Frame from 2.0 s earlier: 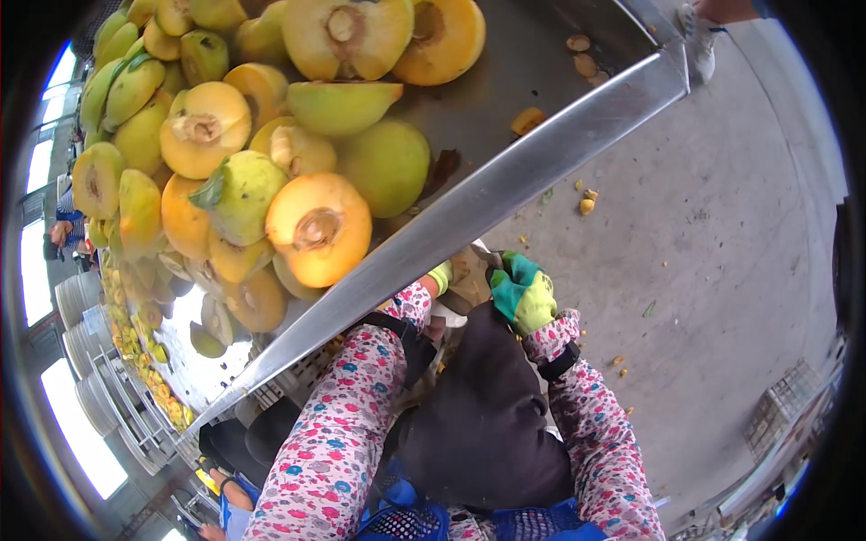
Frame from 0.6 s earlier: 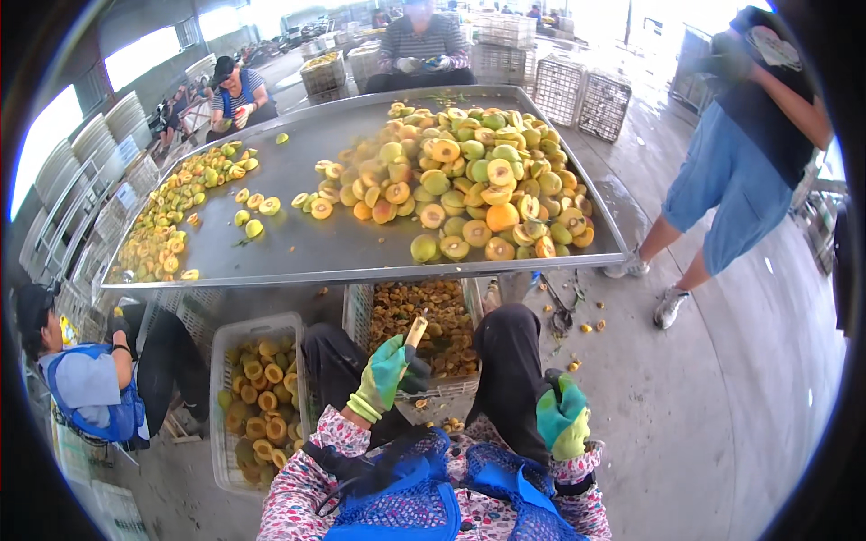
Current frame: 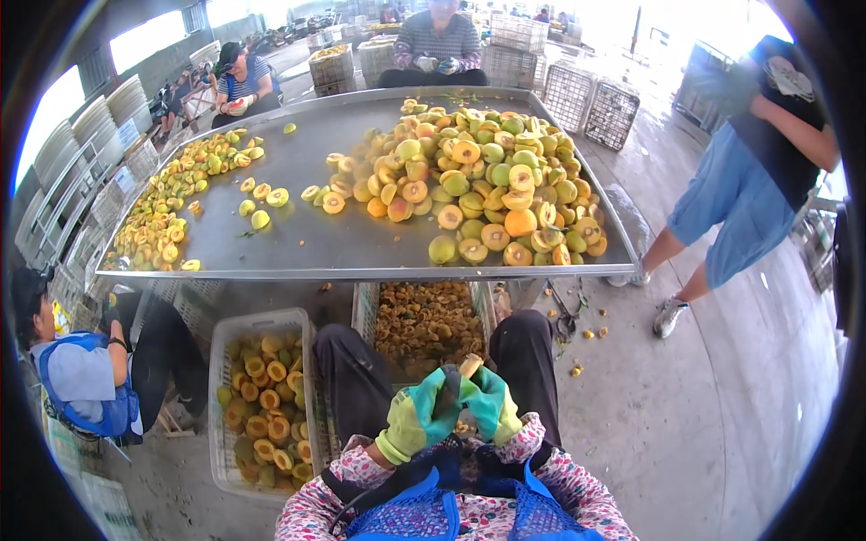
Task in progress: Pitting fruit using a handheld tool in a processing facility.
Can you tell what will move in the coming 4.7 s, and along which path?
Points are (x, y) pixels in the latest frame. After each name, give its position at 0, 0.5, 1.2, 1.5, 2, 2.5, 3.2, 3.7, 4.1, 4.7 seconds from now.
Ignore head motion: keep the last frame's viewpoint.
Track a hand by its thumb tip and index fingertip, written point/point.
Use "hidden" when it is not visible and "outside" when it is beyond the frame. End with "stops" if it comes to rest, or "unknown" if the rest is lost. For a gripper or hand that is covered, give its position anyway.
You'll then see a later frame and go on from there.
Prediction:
wooden-handled pitting tool: (468, 369) (491, 347) (468, 315) (459, 322) (444, 334) (438, 338) (437, 345) (436, 350) hidden hidden
yellow peach half: hidden hidden (432, 273) (424, 306) (433, 319) (435, 315) (436, 329) (425, 338) (428, 336) (445, 352)
left hand: (457, 403)/(454, 370) (443, 350)/(448, 334) (438, 286)/(433, 257) (405, 282)/(425, 282) (410, 296)/(436, 299) (450, 316)/(429, 292) (441, 307)/(441, 310) (428, 327)/(430, 318) (436, 331)/(429, 317) (445, 323)/(453, 337)
right hand: (459, 379)/(451, 383) (490, 327)/(478, 325) (467, 324)/(461, 328) (462, 335)/(466, 313) (444, 362)/(451, 343) (437, 375)/(450, 346) (446, 378)/(454, 359) (439, 370)/(446, 359) (439, 372)/(445, 358) (446, 389)/(459, 378)

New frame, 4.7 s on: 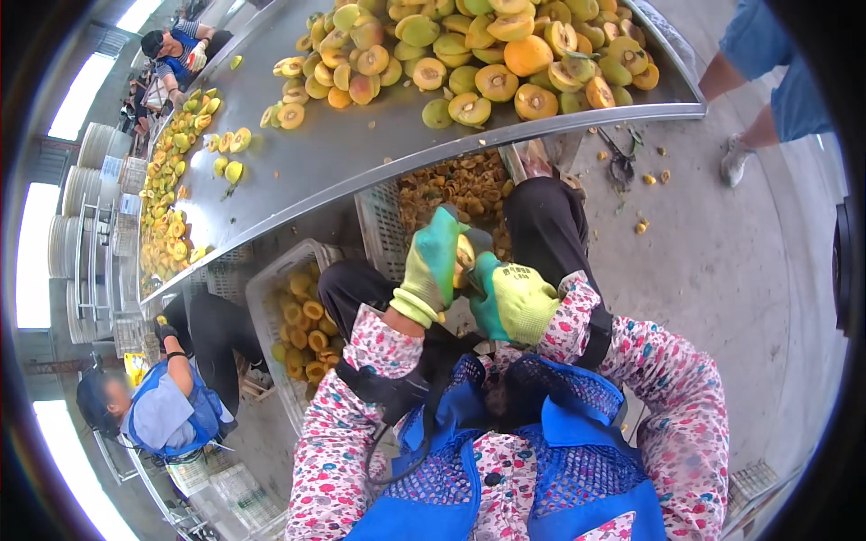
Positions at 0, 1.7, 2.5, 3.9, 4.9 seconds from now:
wooden-handled pitting tool: hidden (468, 250) (458, 262) (472, 274) (473, 283)
yellow peach half: (463, 257) (441, 235) (447, 258) (465, 254) (473, 261)
left hand: (453, 219)/(469, 234) (411, 229)/(435, 198) (456, 246)/(438, 228) (463, 242)/(474, 238) (466, 241)/(481, 239)
right hand: (472, 308)/(486, 288) (458, 272)/(459, 263) (468, 296)/(472, 278) (475, 304)/(483, 295) (469, 307)/(462, 315)

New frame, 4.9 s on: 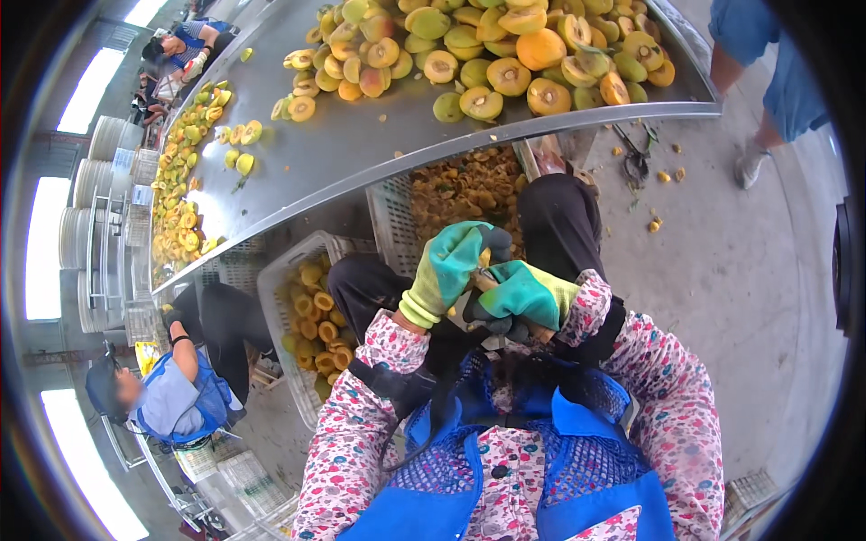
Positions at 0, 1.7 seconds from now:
wooden-handled pitting tool: (483, 281) (409, 281)
left hand: (478, 238)/(493, 236) (376, 241)/(366, 227)
right hand: (479, 305)/(472, 313) (413, 306)/(413, 303)

